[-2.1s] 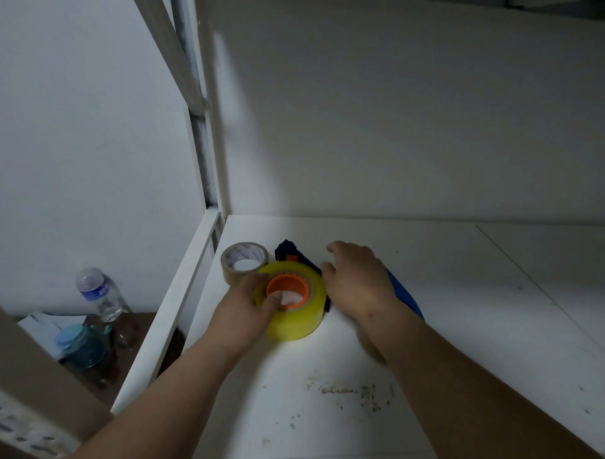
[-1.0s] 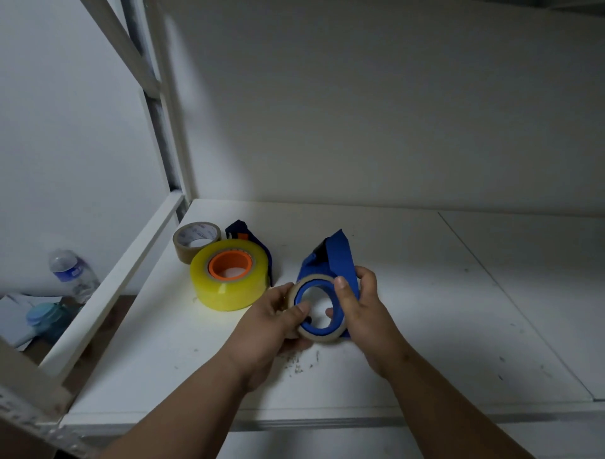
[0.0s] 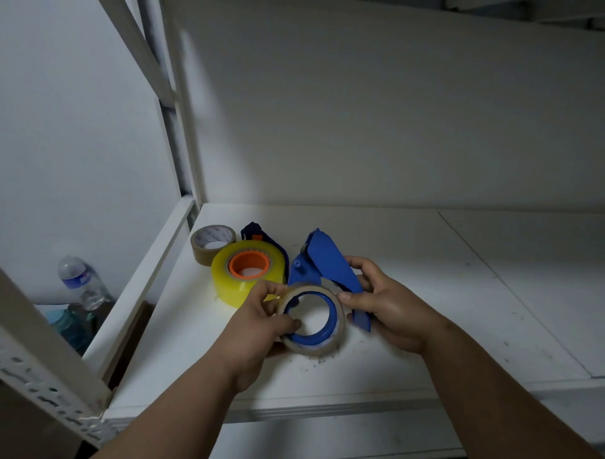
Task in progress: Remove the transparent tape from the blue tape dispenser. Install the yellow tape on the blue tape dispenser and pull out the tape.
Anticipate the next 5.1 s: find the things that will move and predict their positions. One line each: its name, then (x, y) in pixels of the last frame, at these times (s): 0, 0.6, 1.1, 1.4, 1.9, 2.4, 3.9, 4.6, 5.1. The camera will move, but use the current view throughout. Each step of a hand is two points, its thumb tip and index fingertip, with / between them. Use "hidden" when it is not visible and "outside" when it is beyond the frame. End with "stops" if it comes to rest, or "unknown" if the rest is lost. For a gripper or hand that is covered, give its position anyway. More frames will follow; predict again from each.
blue tape dispenser: (321, 274) (278, 275) (289, 267) (299, 254) (269, 240) (239, 236) (336, 286) outside outside
thin brownish transparent tape roll: (310, 319) (268, 322) (267, 313) (290, 297) (300, 264) (335, 252) hidden (334, 253) (334, 253)
left hand: (298, 327)/(296, 300) (262, 323)/(265, 292) (273, 306)/(261, 280) (269, 260)/(281, 273) (246, 259)/(259, 248) (208, 246)/(219, 247) (316, 289)/(319, 302) (565, 300)/(579, 305) outside
right hand: (336, 293)/(334, 260) (297, 296)/(302, 256) (319, 281)/(336, 246) (314, 285)/(323, 265) (306, 292)/(310, 295) (338, 266)/(332, 249) (377, 290)/(365, 283) outside outside

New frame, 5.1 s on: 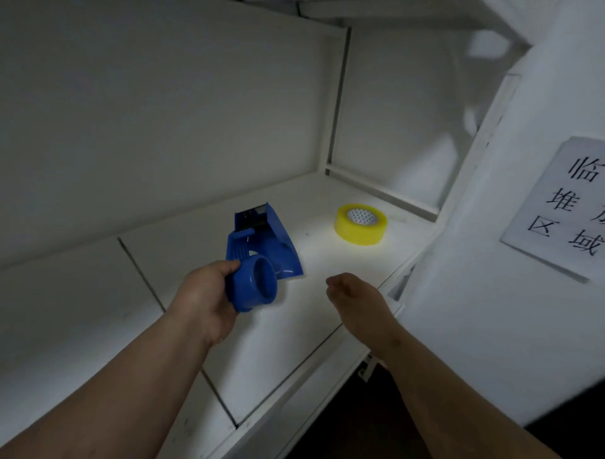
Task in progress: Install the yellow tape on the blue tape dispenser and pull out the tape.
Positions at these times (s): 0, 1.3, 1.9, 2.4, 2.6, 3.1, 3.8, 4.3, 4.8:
blue tape dispenser: (259, 256) (244, 234) (93, 302) outside outside outside hidden hidden hidden
yellow tape roll with white patterned core: (361, 224) (308, 224) (159, 306) (92, 367) (62, 401) outside hidden hidden hidden
left hand: (238, 264)/(248, 263) (226, 249)/(233, 242) (79, 324)/(109, 313) outside/(53, 348) outside/(33, 379) unknown
right hand: (330, 286)/(325, 282) (322, 208)/(318, 215) (143, 341)/(140, 325) (60, 456)/(63, 411) outside/(44, 450) outside unknown

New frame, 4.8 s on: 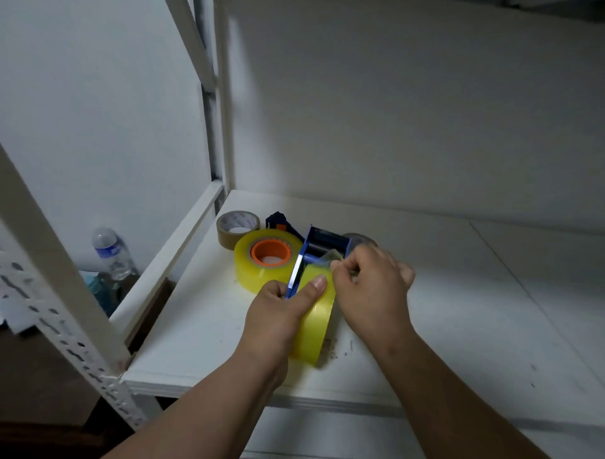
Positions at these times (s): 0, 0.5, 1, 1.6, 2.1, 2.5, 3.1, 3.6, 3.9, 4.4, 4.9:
left hand: (326, 274)/(301, 294) (323, 302)/(320, 303) (310, 277)/(303, 272) (318, 281)/(316, 272) (321, 273)/(321, 268) (313, 273)/(313, 262) (328, 295)/(313, 267) (330, 277)/(327, 292) (325, 261)/(320, 292) (324, 276)/(329, 263) (324, 274)/(326, 260)
right hand: (337, 261)/(346, 276) (335, 271)/(332, 267) (319, 272)/(333, 285) (333, 264)/(342, 284) (340, 264)/(354, 284) (335, 265)/(347, 279) (330, 257)/(343, 269) (326, 244)/(333, 250) (328, 224)/(345, 239) (324, 199)/(340, 218) (382, 195)/(366, 201)

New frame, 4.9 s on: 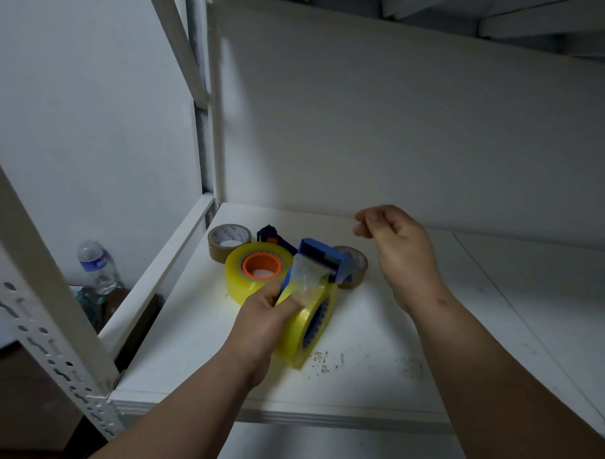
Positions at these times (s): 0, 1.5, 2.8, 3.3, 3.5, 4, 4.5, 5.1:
blue tape dispenser: (314, 265) (300, 266) (320, 289) (318, 284) (316, 284) (313, 290) (301, 300) (288, 310)
yellow tape roll with white patterned core: (307, 322) (299, 323) (307, 338) (304, 334) (302, 333) (299, 340) (291, 350) (285, 356)
left hand: (315, 286)/(317, 272) (314, 279)/(311, 276) (320, 303)/(313, 295) (305, 300)/(307, 291) (305, 299)/(307, 290) (302, 310)/(303, 298) (270, 296)/(294, 306) (239, 307)/(278, 317)
right hand: (369, 209)/(354, 215) (316, 253)/(313, 259) (366, 199)/(366, 217) (356, 188)/(355, 208) (358, 186)/(361, 210) (363, 202)/(367, 219) (317, 261)/(322, 277) (336, 254)/(322, 250)

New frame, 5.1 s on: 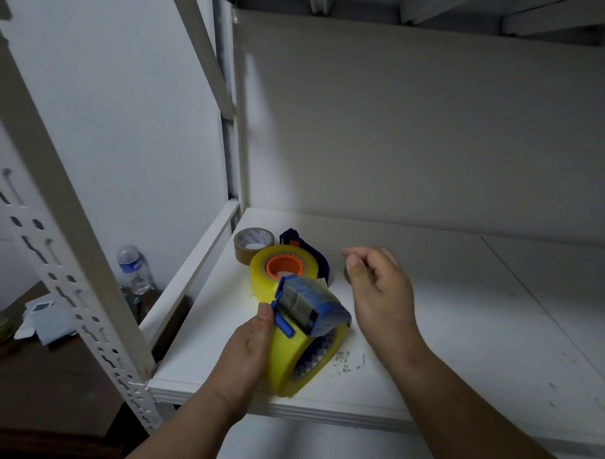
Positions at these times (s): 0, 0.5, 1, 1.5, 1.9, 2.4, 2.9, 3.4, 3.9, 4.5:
blue tape dispenser: (308, 309) (302, 312) (300, 312) (301, 314) (303, 311) (314, 301) (363, 299) (371, 293) (369, 263) (370, 251)
yellow tape roll with white patterned core: (306, 352) (302, 355) (301, 356) (300, 357) (303, 355) (306, 350) (355, 340) (368, 333) (370, 291) (369, 275)
left hand: (263, 304)/(299, 316) (264, 309)/(299, 317) (262, 309)/(297, 318) (259, 312)/(295, 319) (263, 309)/(299, 316) (268, 280)/(298, 302) (336, 301)/(348, 307) (364, 322)/(344, 299) (368, 308)/(366, 285) (357, 299)/(358, 270)
right hand: (355, 254)/(340, 250) (329, 280)/(294, 273) (332, 283)/(301, 275) (347, 272)/(318, 273) (341, 284)/(309, 276) (318, 335)/(335, 293) (369, 329)/(383, 322) (381, 313)/(396, 305) (377, 296)/(384, 269) (379, 293)/(378, 274)

